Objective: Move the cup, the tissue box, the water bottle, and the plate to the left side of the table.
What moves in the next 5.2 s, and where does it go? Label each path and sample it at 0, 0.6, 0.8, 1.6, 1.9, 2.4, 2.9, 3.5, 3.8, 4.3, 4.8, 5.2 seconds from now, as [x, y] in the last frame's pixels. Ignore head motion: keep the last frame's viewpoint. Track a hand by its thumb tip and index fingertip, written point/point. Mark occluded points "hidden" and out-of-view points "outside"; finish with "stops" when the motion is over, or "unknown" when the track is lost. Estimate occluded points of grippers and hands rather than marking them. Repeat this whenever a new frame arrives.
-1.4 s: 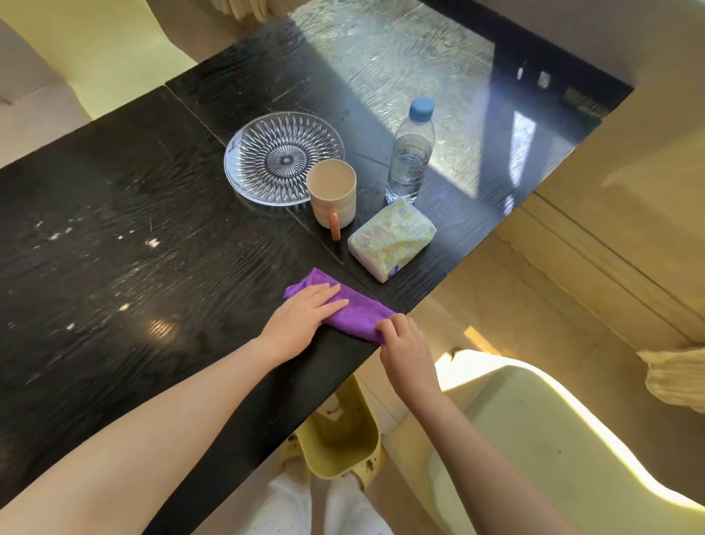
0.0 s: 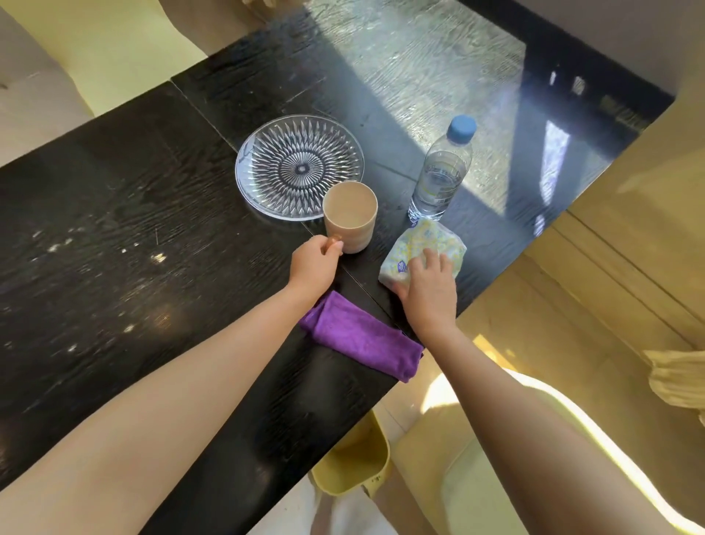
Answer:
beige cup with orange handle: [350, 217] [312, 241] [230, 267] outside outside outside outside outside stops
patterned tissue pack: [423, 253] [401, 262] [344, 272] outside outside outside outside outside stops
left hand: [338, 240]/[340, 254] [288, 269]/[298, 274] [205, 305]/[215, 300] outside outside outside outside outside [52, 315]/[68, 326] [289, 215]/[272, 224] [273, 206]/[265, 205] [268, 201]/[273, 191]
right hand: [395, 279]/[416, 266] [401, 291]/[407, 287] [353, 301]/[358, 297] outside/[1, 400] outside outside outside [44, 408]/[61, 356] [196, 334]/[219, 298] [382, 253]/[403, 245] [420, 202]/[456, 193] [408, 192]/[439, 180]

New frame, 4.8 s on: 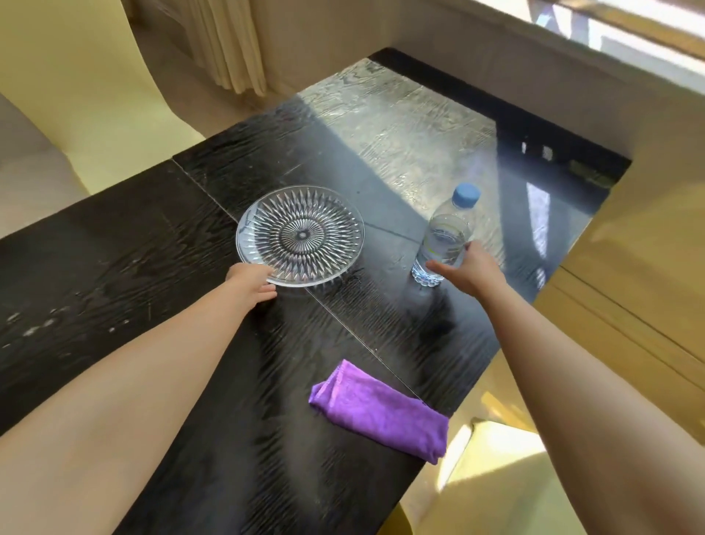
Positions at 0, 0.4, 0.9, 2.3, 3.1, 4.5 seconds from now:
water bottle with blue cap: [445, 237] [435, 240] [318, 236] outside outside outside
clear glass plate: [301, 235] [300, 231] [184, 251] outside outside outside
left hand: [275, 273]/[266, 273] [271, 268]/[276, 258] [120, 319]/[127, 300] outside outside outside
right hand: [427, 263]/[459, 252] [414, 254]/[442, 240] [294, 255]/[319, 229] outside outside outside

